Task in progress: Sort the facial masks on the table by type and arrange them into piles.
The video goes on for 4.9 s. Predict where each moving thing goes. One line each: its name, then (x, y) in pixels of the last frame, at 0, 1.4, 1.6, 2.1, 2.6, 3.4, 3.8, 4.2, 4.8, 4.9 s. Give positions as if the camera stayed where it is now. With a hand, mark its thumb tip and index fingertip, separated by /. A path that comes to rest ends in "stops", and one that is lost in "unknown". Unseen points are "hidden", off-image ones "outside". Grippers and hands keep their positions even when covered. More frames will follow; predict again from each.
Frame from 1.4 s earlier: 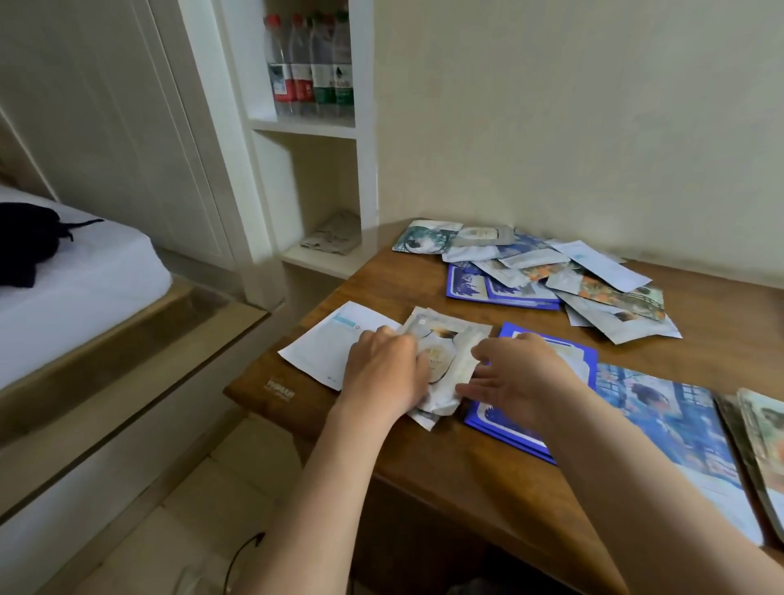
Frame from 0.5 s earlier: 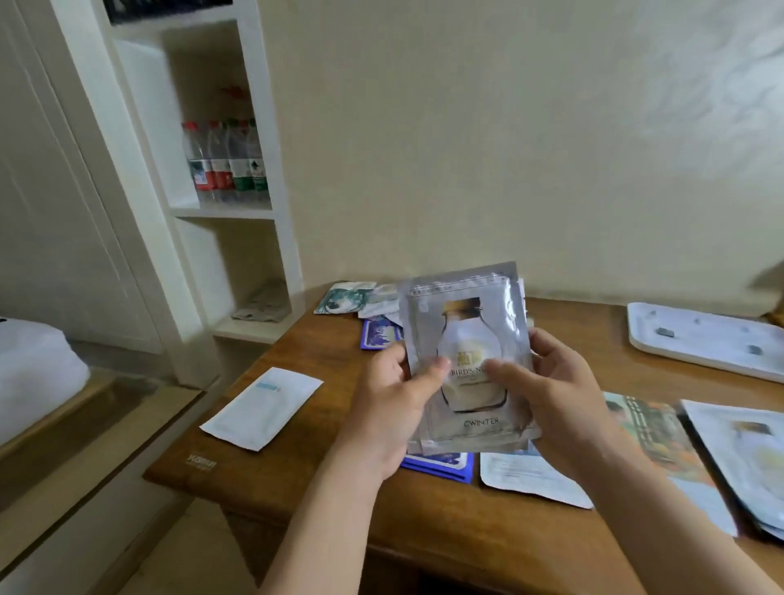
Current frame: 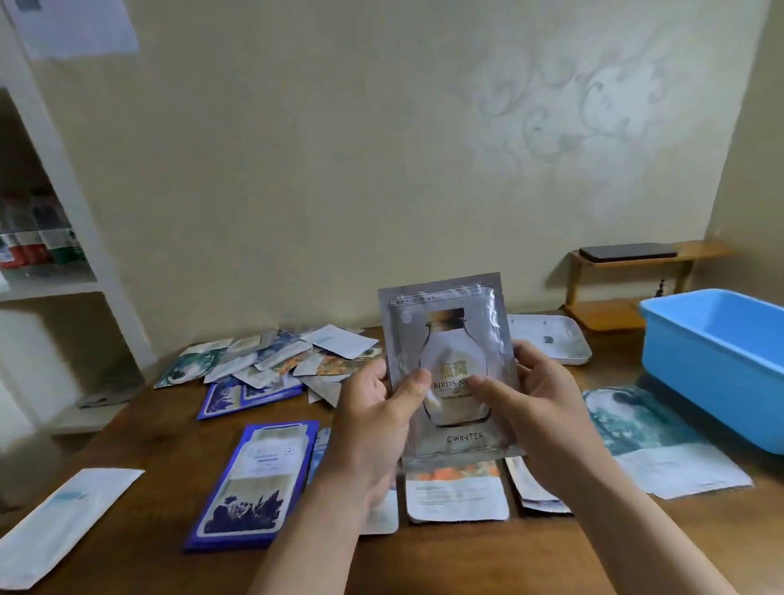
stack of silver bottle-print mask packets: (451, 372) (540, 419) stops
white mask packet with teal label: (59, 525) (59, 525) (59, 525) (88, 510) (111, 507) (188, 485) (173, 491) stops
orange kimono-print mask packet: (333, 363) (333, 363) (333, 363) (333, 363) (333, 363) (333, 363) (333, 363) (333, 363) (317, 360) (319, 359)
silver bottle-print mask packet: (328, 389) (328, 389) (328, 389) (328, 389) (328, 389) (328, 389) (328, 389) (328, 389) (333, 375) (331, 371)
left hand: (422, 373)/(427, 359) (467, 407)/(462, 420) (360, 410)/(356, 424) (23, 520)/(9, 512) (65, 511)/(49, 496) (153, 462)/(156, 454) (293, 377)/(286, 365) (308, 360)/(304, 361) (316, 361)/(297, 363) (315, 355)/(297, 364)
right hand: (468, 383)/(472, 353) (528, 409)/(548, 425) (395, 426)/(402, 444) (130, 500)/(129, 502) (122, 499)/(125, 494) (241, 438)/(238, 444) (351, 370)/(349, 373) (348, 360)/(358, 336) (327, 360)/(339, 358) (328, 357)/(338, 359)

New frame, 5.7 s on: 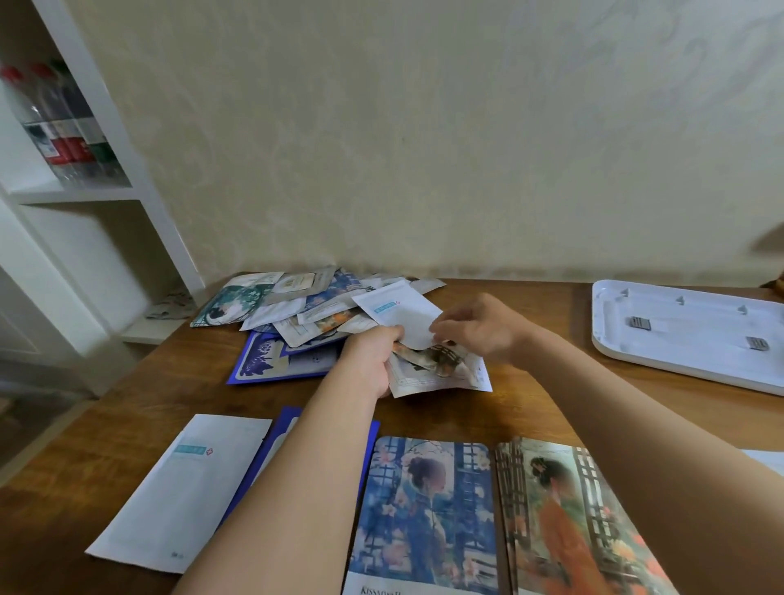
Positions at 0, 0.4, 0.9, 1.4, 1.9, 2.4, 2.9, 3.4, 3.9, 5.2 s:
white mask packet with teal label: (402, 312) (434, 298) (461, 317) (446, 319) (280, 374) (189, 465) (170, 504) stops
orange kimono-print mask packet: (429, 356) (427, 375) (423, 424) (308, 399) outside outside outside (77, 488) (484, 466) outside
silver bottle-print mask packet: (429, 378) (419, 419) (411, 494) (276, 551) outside outside outside outside outside (382, 484)
white mask packet with teal label: (480, 374) (496, 404) (514, 468) (427, 484) hidden hidden hidden (233, 593) outside (489, 473)
blue-bordered floral mask packet: hidden hidden hidden (171, 413) outside outside outside hidden hidden (401, 298)
left hand: (409, 331)/(400, 329) (421, 333)/(421, 315) (423, 353)/(427, 333) (319, 357)/(315, 316) outside outside outside (95, 440)/(99, 404) (459, 421)/(480, 394) (366, 375)/(365, 362)
right hand: (436, 324)/(431, 337) (443, 296)/(447, 325) (479, 348)/(471, 325) (480, 331)/(506, 332) (314, 387)/(320, 382) (205, 480)/(227, 444) (209, 473)/(227, 500) (237, 393)/(240, 428) (553, 431)/(609, 461) (526, 499)/(519, 506)

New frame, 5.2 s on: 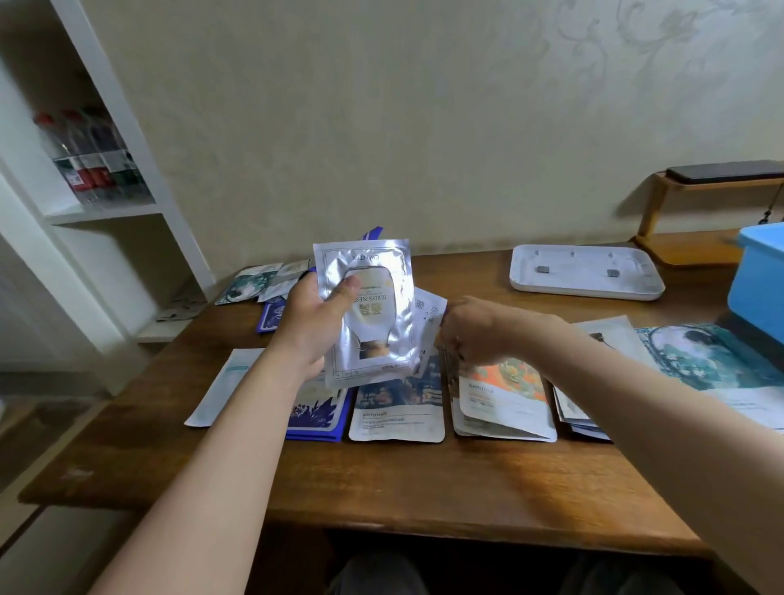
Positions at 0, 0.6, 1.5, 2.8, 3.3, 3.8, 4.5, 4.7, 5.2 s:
silver bottle-print mask packet: (368, 312) (421, 315) (578, 265) (598, 368) (596, 372) (608, 378) (608, 391) stops
white mask packet with teal label: (426, 325) (483, 332) (451, 327) (461, 341) (462, 345) (465, 350) stops
blue-bordered floral mask packet: (371, 234) (433, 231) (411, 257) (424, 271) (425, 274) (430, 277) stops
left hand: (356, 279)/(355, 272) (408, 282)/(410, 271) (406, 261)/(417, 282) (418, 276)/(425, 298) (417, 278)/(425, 299) (423, 281)/(429, 303) stops
right hand: (456, 357)/(451, 360) (450, 278)/(464, 276) (598, 217)/(608, 214) (538, 373)/(551, 335) (569, 392)/(548, 344) (540, 375)/(539, 326) (532, 364)/(549, 321) (536, 359)/(549, 330) (538, 348)/(566, 330)

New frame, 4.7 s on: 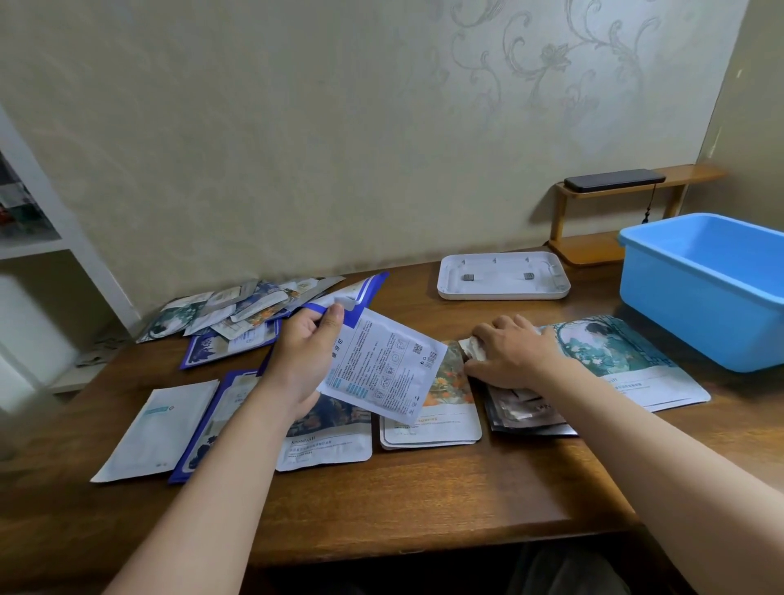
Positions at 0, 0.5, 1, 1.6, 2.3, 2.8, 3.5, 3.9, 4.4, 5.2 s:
silver bottle-print mask packet: (519, 386) (520, 386) (518, 388) (504, 370) stops
white mask packet with teal label: (382, 366) (385, 365) (380, 370) (390, 343) (372, 299) (322, 334) (259, 351) (149, 414) (143, 424) (143, 424)
blue-bordered floral mask packet: (347, 298) (348, 298) (345, 301) (346, 273) (307, 252) (296, 269) (127, 292) (31, 366) (67, 375) (317, 313)
left hand: (338, 304)/(348, 324) (340, 304)/(349, 323) (336, 306)/(344, 329) (332, 281)/(341, 306) (278, 259)/(317, 265) (272, 278)/(288, 277) (123, 286)/(133, 299) (15, 361)/(38, 370) (53, 375)/(69, 390) (265, 363)/(254, 381)
right hand: (459, 364)/(472, 335) (460, 354)/(487, 333) (457, 358)/(481, 335) (428, 294)/(423, 311) (391, 301)/(370, 297) (367, 311)/(365, 314) (275, 353)/(270, 340) (162, 411)/(165, 399) (185, 415)/(194, 414) (334, 302)/(317, 290)

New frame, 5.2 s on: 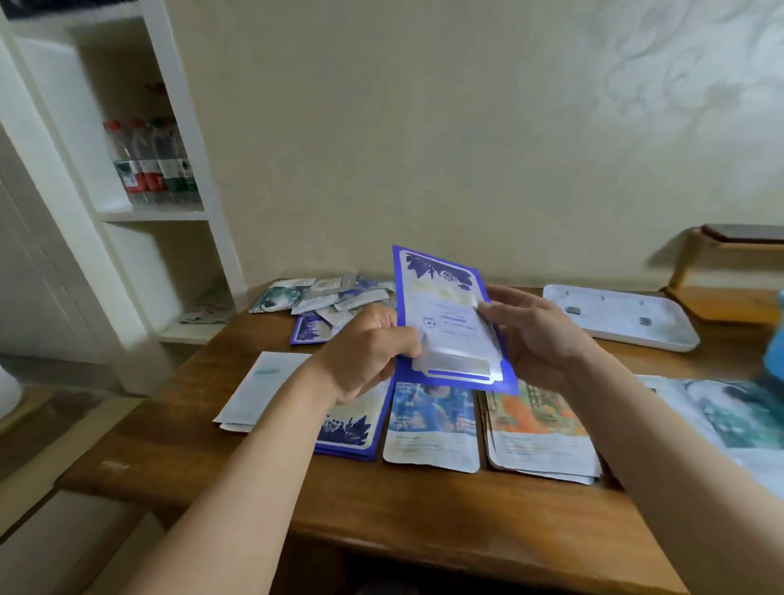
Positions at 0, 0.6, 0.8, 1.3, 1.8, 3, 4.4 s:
blue-bordered floral mask packet: (450, 319) (513, 324) (481, 329) (422, 314) (339, 386) (349, 408) (349, 408)
left hand: (424, 357)/(410, 372) (506, 326)/(503, 316) (459, 303)/(451, 307) (376, 321)/(376, 307) (298, 390)/(291, 399) (382, 337)/(383, 335) (363, 316)/(379, 285)
right hand: (477, 312)/(458, 297) (550, 310)/(547, 286) (521, 302)/(508, 293) (463, 307)/(464, 300) (390, 366)/(391, 360) (403, 336)/(405, 336) (403, 336)/(405, 332)

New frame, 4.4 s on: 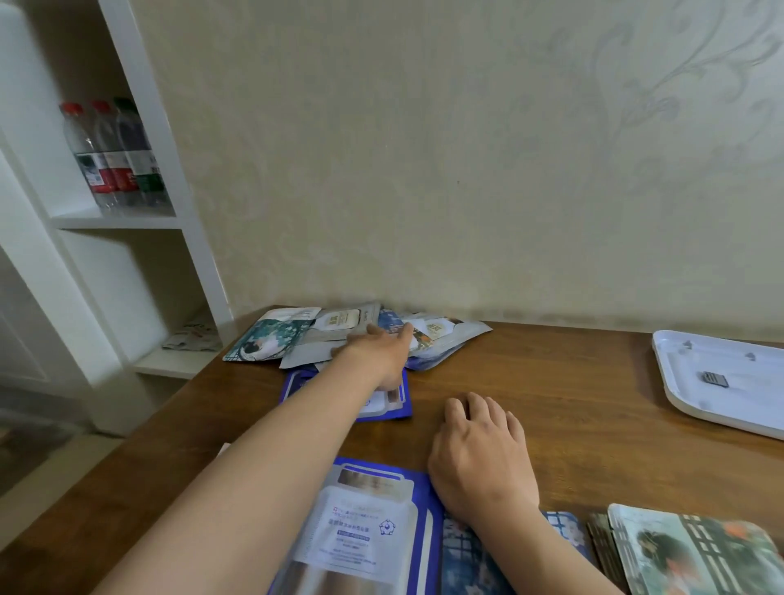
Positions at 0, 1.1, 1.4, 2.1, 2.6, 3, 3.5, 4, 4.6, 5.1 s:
bunch of white, silver and blue mask packets: (441, 337) (461, 349) (491, 377) (557, 371) (567, 358) (565, 361) (591, 358) (595, 359) (641, 314) (653, 293)
silver bottle-print mask packet: (341, 323) (351, 330) (365, 342) (398, 382) (410, 367) (394, 365) stops
blue kimono-print mask packet: (391, 321) (407, 330) (427, 343) (475, 367) (504, 357) (505, 363) (529, 371) (521, 372) (510, 380) (492, 376)
plain white mask packet: (306, 353) (312, 363) (313, 379) (352, 445) (392, 415) (372, 407) (379, 411) (395, 415) stops
orange kimono-print mask packet: hidden (328, 379) (324, 399) (378, 520) (474, 457) (527, 423) (572, 450) (640, 388) (666, 429) (666, 429)
left hand: (381, 373)/(404, 324) (383, 376)/(413, 332) (401, 379)/(436, 341) (458, 428)/(489, 355) (496, 417)/(499, 347) (483, 431)/(473, 366) (484, 435)/(483, 369) (542, 435)/(528, 369) (520, 433)/(515, 378) (554, 327)/(584, 339)
right hand: (446, 424)/(446, 409) (445, 425)/(449, 413) (443, 429)/(450, 415) (526, 412)/(492, 385) (515, 366)/(500, 373) (539, 380)/(534, 371) (583, 369)/(573, 373) (579, 367)/(572, 375) (664, 311)/(653, 311) (740, 282)/(695, 275)

